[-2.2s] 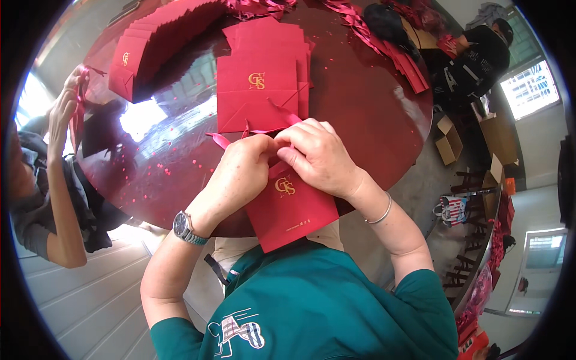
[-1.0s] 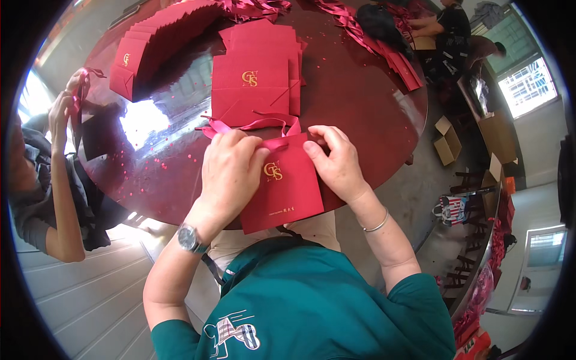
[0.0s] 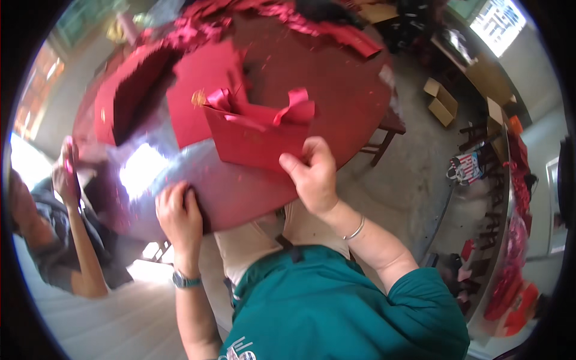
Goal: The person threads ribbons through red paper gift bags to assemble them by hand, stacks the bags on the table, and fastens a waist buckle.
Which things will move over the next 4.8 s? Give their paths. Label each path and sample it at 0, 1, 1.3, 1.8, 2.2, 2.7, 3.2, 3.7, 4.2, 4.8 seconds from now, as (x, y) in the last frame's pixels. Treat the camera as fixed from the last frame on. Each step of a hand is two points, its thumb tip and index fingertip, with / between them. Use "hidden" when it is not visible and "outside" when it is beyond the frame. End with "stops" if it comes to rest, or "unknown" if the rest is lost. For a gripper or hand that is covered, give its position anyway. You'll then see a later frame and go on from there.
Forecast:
red paper gift bag with ribbon handles: (259, 137) (265, 45) (268, 47) (268, 49) (264, 44) stops
left hand: (187, 192)/(184, 186) (192, 210)/(190, 201) (196, 218)/(192, 207) (202, 213)/(198, 203) (202, 208)/(197, 199) (206, 215)/(207, 202) (389, 190)/(381, 185) (399, 181)/(389, 171) (388, 189)/(370, 180) (384, 209)/(369, 199)
right hand: (281, 157)/(292, 150) (290, 37)/(294, 31) (300, 46)/(300, 42) (299, 48)/(298, 47) (334, 68)/(329, 57) (355, 188)/(352, 191) (421, 169)/(413, 163) (425, 149)/(418, 146) (403, 174)/(388, 173) (394, 181)/(381, 171)

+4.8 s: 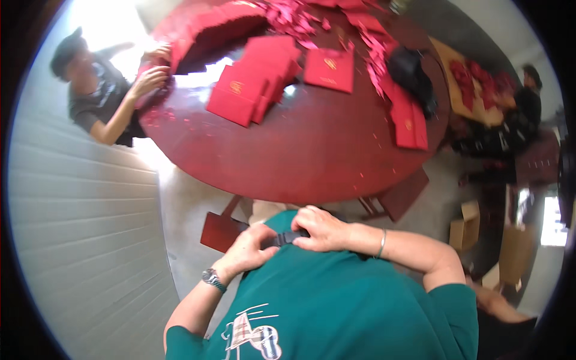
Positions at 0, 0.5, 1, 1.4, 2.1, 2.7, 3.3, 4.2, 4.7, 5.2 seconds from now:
left hand: (275, 249)/(275, 235) (286, 246)/(284, 237) (278, 265)/(273, 256) (269, 261)/(266, 251) (272, 186)/(278, 186) (243, 174)/(249, 171) (229, 150)/(236, 140) (234, 121)/(225, 96) (235, 123)/(229, 100) (235, 122)/(230, 99)
right hand: (298, 243)/(297, 230) (301, 238)/(296, 228) (288, 250)/(281, 244) (277, 251)/(273, 243) (261, 189)/(256, 188) (247, 190)/(248, 187) (256, 137)/(258, 135) (293, 92)/(297, 88) (280, 36)/(280, 30) (282, 42)/(279, 38)

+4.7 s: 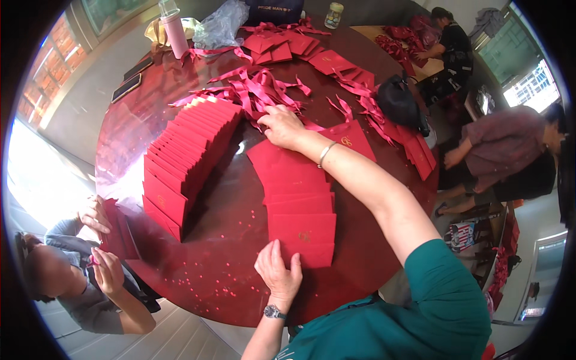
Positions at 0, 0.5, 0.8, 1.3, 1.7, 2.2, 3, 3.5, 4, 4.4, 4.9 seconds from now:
red paper gift bag with folded base: (303, 239) (303, 239) (303, 239) (303, 239) (303, 239) (309, 245) (313, 265) (307, 261) (307, 270) stops
pink satin ribbon: hidden (270, 127) (286, 147) (286, 147) (284, 140) (343, 204) (338, 248) (345, 271) (350, 288) stops
left hand: (296, 255)/(277, 240) (295, 254)/(277, 238) (290, 251)/(273, 237) (289, 251)/(265, 237) (296, 253)/(276, 240) (292, 254)/(279, 248) (291, 267)/(280, 260) (304, 238)/(300, 227) (303, 246)/(300, 233) (301, 249)/(303, 241) (302, 247)/(303, 237)
right hand: (269, 129)/(262, 120) (293, 144)/(286, 140) (329, 197)/(320, 185) (344, 234)/(336, 222) (289, 147)/(291, 143) (349, 224)/(340, 215) (342, 204)/(342, 197) (333, 217)/(332, 213) (316, 247)/(317, 246) (318, 250)/(319, 251) (315, 244)/(317, 244)

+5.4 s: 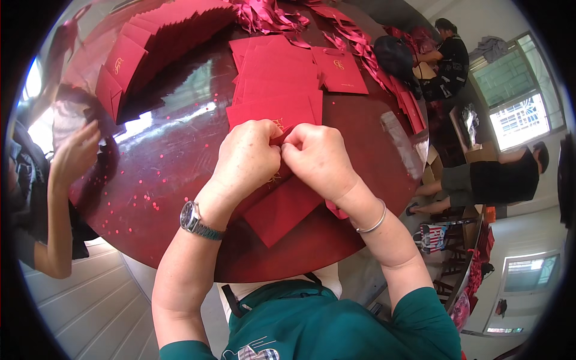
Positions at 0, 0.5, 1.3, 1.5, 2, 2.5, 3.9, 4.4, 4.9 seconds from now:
red paper gift bag with folded base: (277, 187) (280, 186) (294, 191) (293, 192) (289, 196) (315, 176) (292, 153) stops
pink satin ribbon: (335, 210) (342, 205) (379, 181) (377, 176) (276, 136) (307, 119) (298, 116) (311, 115) (289, 111)
left hand: (270, 146)/(274, 140) (269, 137)/(279, 134) (283, 147)/(294, 142) (282, 148)/(289, 145) (226, 107)/(225, 103) (280, 150)/(281, 144) (247, 132)/(244, 125) (276, 133)/(281, 108) (313, 163)/(316, 156)
right hand: (290, 144)/(292, 147) (290, 150)/(291, 130) (298, 156)/(304, 144) (296, 159)/(302, 147) (308, 162)/(312, 148) (333, 140)/(337, 132) (364, 149)/(362, 141) (367, 152)/(368, 146) (317, 164)/(317, 150)

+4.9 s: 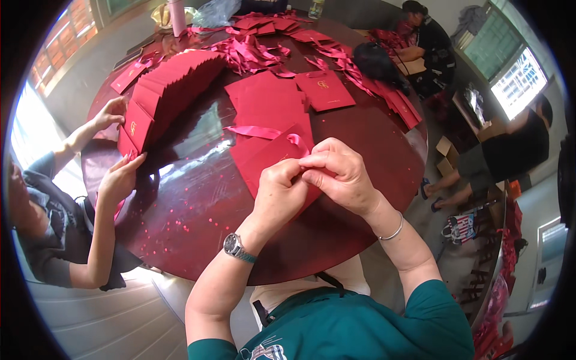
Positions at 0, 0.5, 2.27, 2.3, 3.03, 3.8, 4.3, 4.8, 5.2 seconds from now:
red paper gift bag with folded base: (273, 166) (296, 180) (293, 178) (293, 178) (294, 170) (317, 158) (317, 165) (312, 179) (308, 180)
left hand: (307, 174)/(309, 168) (261, 172)/(256, 159) (259, 164)/(262, 151) (260, 164)/(263, 150) (262, 161)/(267, 148) (275, 163)/(286, 150) (283, 166)/(291, 160) (273, 166)/(277, 157) (273, 167)/(270, 164)
right hand: (307, 174)/(304, 162) (276, 165)/(277, 156) (279, 169)/(278, 164) (279, 169)/(278, 164) (284, 169)/(278, 164) (282, 158)/(283, 148) (285, 165)/(283, 153) (291, 166)/(290, 160) (288, 167)/(288, 155)

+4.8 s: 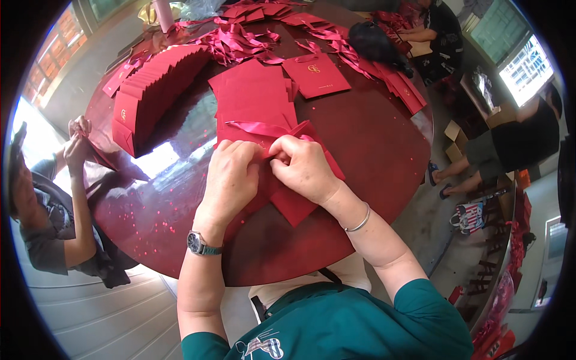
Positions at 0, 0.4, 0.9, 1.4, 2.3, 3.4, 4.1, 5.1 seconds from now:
red paper gift bag with folded base: (295, 176) (291, 177) (294, 178) (292, 185) (286, 201) (276, 201) stops
pink satin ribbon: (275, 131) (270, 133) (276, 133) (271, 145) (285, 164) (267, 168) stops
left hand: (254, 162)/(258, 153) (256, 163)/(253, 160) (262, 160)/(263, 155) (242, 162)/(241, 158) (275, 161)/(276, 161) (286, 314)/(288, 308) (331, 283)/(328, 280) (399, 282)/(399, 268)
right hand: (274, 162)/(274, 154) (272, 163)/(270, 149) (278, 169)/(281, 159) (270, 185)/(274, 168) (291, 136)/(295, 136) (343, 297)/(338, 295) (343, 284)/(337, 279) (433, 272)/(426, 263)

